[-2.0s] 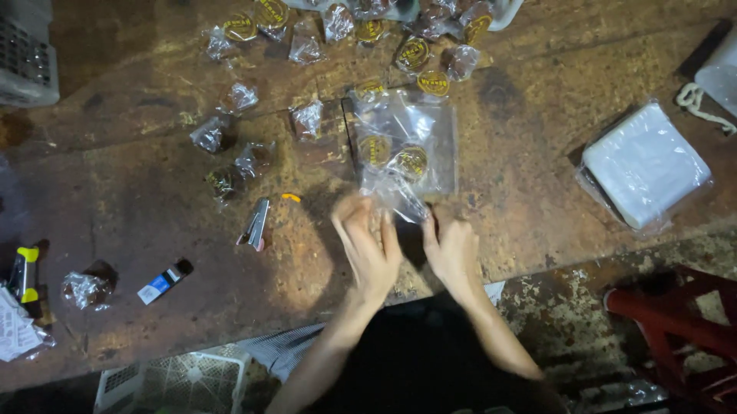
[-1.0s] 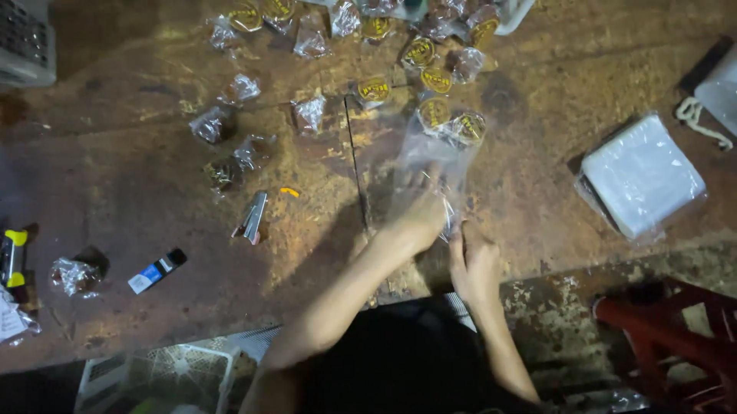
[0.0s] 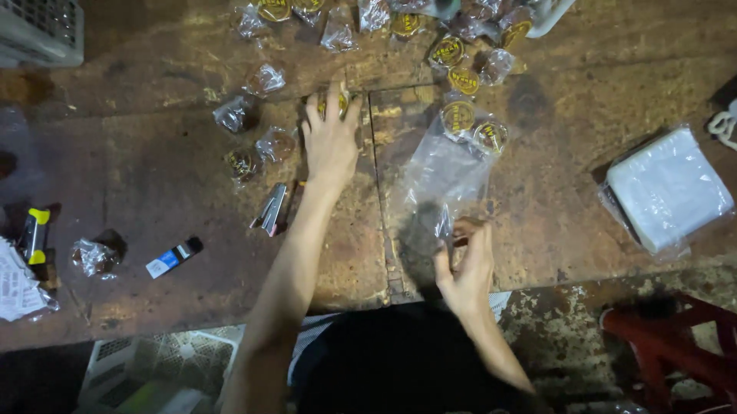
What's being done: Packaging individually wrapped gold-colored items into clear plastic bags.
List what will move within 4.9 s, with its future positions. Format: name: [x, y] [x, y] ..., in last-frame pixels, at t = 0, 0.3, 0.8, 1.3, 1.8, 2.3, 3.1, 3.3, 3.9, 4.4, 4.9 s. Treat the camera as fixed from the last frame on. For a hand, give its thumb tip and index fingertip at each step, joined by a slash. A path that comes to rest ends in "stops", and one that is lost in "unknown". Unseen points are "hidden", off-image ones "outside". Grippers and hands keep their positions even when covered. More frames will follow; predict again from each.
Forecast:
clear plastic bag: [449, 173] [454, 171] [453, 168] [451, 179] [439, 168] [427, 164] [432, 175] [444, 165] [444, 165] [447, 170] [452, 173]
wrapped gold-labeled item: [457, 116] [457, 116] [457, 116] [457, 116] [440, 122] [443, 115] [443, 115] [450, 114] stops
wrapped gold-labeled item: [333, 105] [323, 122] [438, 206] [460, 174] hidden hidden [445, 150] [463, 139] stops
wrapped brown item: [328, 113] [320, 127] [437, 213] hidden hidden hidden hidden hidden hidden hidden hidden
wrapped brown item: [275, 144] [275, 144] [275, 144] [275, 144] [275, 144] [275, 144] [276, 138] [304, 155] [422, 231] [395, 271] [454, 183]
wrapped gold-labeled item: [241, 164] [241, 164] [241, 164] [241, 164] [241, 164] [241, 164] hidden hidden [412, 236] [391, 266] [455, 178]
left hand: [349, 122]/[356, 97] [343, 126]/[330, 106] [432, 219]/[438, 193] [455, 179]/[449, 161] [459, 158]/[429, 147] [437, 206]/[445, 175] [288, 153]/[287, 143] [296, 159]/[277, 143] [413, 264]/[402, 201] [398, 280]/[393, 243] [458, 187]/[436, 192]
right hand: [443, 242]/[455, 226] [447, 236]/[477, 212] [435, 232]/[434, 231] [418, 257]/[421, 262] [451, 130]/[447, 108] [445, 136]/[450, 106] [449, 132]/[451, 97] [473, 160]/[479, 124] [420, 246]/[421, 211] [420, 250]/[441, 231] [439, 243]/[438, 241]

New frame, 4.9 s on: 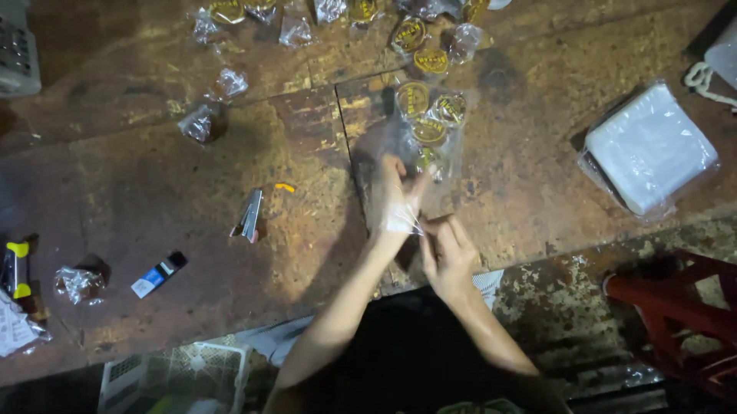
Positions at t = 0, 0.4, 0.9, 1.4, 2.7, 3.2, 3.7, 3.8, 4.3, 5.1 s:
clear plastic bag: [421, 155] [431, 144] [400, 145] [410, 133] [401, 146] [401, 146] [416, 132] [415, 135] [426, 128] [416, 120]
wrapped gold-labeled item: [412, 99] [412, 99] [420, 85] [428, 71] [424, 76] [424, 76] [424, 76] [424, 76] [424, 76] [396, 83]
wrapped gold-labeled item: [449, 109] [449, 109] [449, 109] [449, 109] [449, 109] [449, 109] [449, 109] [449, 109] [449, 109] [427, 83]
wrapped brown item: [431, 164] [444, 153] hidden hidden hidden hidden hidden hidden hidden hidden
wrapped gold-labeled item: [427, 160] [441, 147] hidden hidden [434, 141] [434, 141] [434, 141] [434, 141] [434, 141] hidden
wrapped gold-labeled item: [260, 7] [260, 7] [260, 7] hidden [310, 165] [331, 184] [338, 238] [379, 231] [403, 154] hidden
wrapped brown item: [295, 29] [295, 29] [295, 29] [300, 20] [340, 57] stops
left hand: [434, 168]/[414, 176] [447, 157]/[436, 173] [435, 194]/[445, 184] [302, 9]/outside [293, 166]/[302, 143] [343, 187]/[321, 151] [353, 244]/[340, 228] [383, 252]/[374, 236] [398, 164]/[377, 159] [384, 195]/[387, 200]
right hand: [421, 228]/[419, 225] [415, 234]/[413, 235] [408, 117]/[413, 76] [408, 113]/[413, 74] unknown

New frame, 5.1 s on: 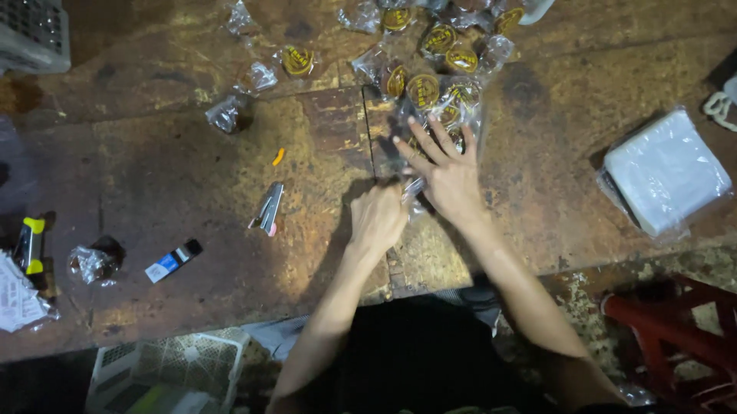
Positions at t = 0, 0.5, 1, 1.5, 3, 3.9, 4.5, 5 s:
clear plastic bag: [440, 129] [440, 131] [436, 129] [437, 132] [420, 200] [438, 195] [444, 187] [443, 195]
left hand: [399, 199]/[400, 205] [405, 202]/[403, 212] [409, 203]/[404, 215] [405, 210]/[402, 220] [391, 177]/[398, 171] [428, 186]/[421, 196] [439, 174]/[425, 170] [439, 183]/[432, 185]
right hand: [409, 167]/[398, 141] [403, 164]/[398, 139] [410, 155]/[402, 136] [406, 154]/[400, 136] [441, 204]/[432, 198] [427, 217]/[459, 188] [445, 185]/[443, 197] [436, 201]/[457, 183]

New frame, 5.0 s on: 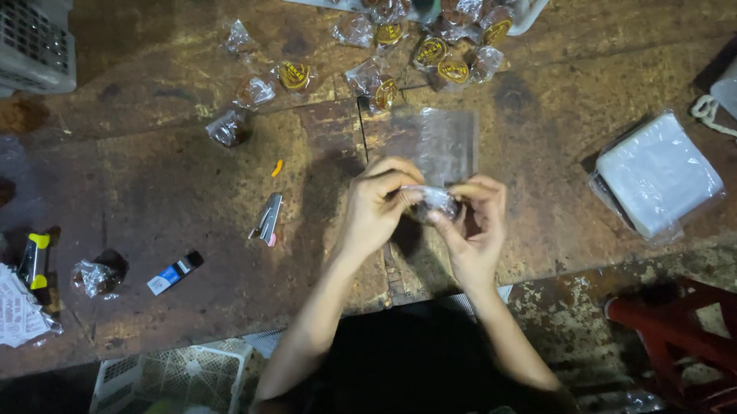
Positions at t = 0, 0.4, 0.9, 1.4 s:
clear plastic bag: [431, 202] [440, 203] [433, 204] [413, 204]
left hand: [428, 191]/[423, 193] [434, 187]/[435, 181] [421, 209]/[426, 193] [354, 182]/[337, 165]
right hand: [427, 209]/[446, 191] [444, 195]/[449, 207] [436, 193]/[444, 208] [436, 200]/[439, 198]

